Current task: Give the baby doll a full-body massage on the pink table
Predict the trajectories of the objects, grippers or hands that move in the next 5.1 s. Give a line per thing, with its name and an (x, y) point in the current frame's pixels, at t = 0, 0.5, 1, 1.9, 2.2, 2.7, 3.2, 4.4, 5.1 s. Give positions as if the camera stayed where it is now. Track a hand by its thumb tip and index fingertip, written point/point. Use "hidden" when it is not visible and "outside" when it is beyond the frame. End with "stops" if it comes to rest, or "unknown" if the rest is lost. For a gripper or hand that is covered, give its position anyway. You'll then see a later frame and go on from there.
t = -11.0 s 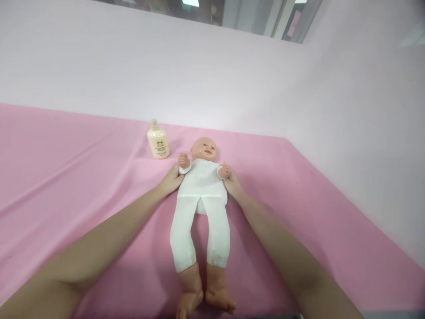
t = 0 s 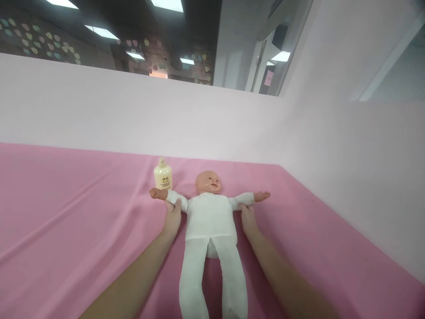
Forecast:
left hand: (180, 198)/(177, 193) (190, 207)/(195, 197) (188, 201)/(186, 190) (188, 200)/(183, 192) (189, 210)/(195, 196) (189, 210)/(195, 197) (190, 210)/(195, 197) (190, 210)/(195, 197) (191, 204)/(183, 188)

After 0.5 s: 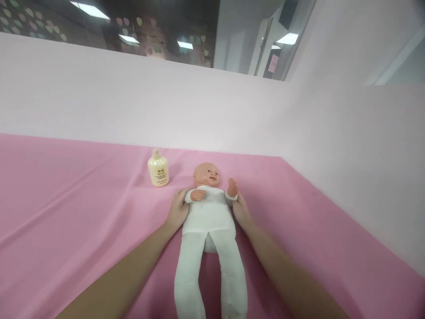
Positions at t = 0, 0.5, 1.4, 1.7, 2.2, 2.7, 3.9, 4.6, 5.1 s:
left hand: (188, 199)/(193, 189) (185, 193)/(183, 182) (186, 192)/(180, 184) (187, 202)/(193, 188) (187, 203)/(193, 189) (188, 202)/(194, 189) (188, 202)/(193, 189) (189, 196)/(181, 180) (185, 192)/(181, 183)
right hand: (230, 198)/(227, 190) (232, 197)/(230, 189) (233, 194)/(231, 190) (229, 198)/(225, 193) (227, 199)/(225, 192) (227, 198)/(225, 192) (227, 199)/(225, 192) (230, 195)/(236, 185) (234, 191)/(238, 185)

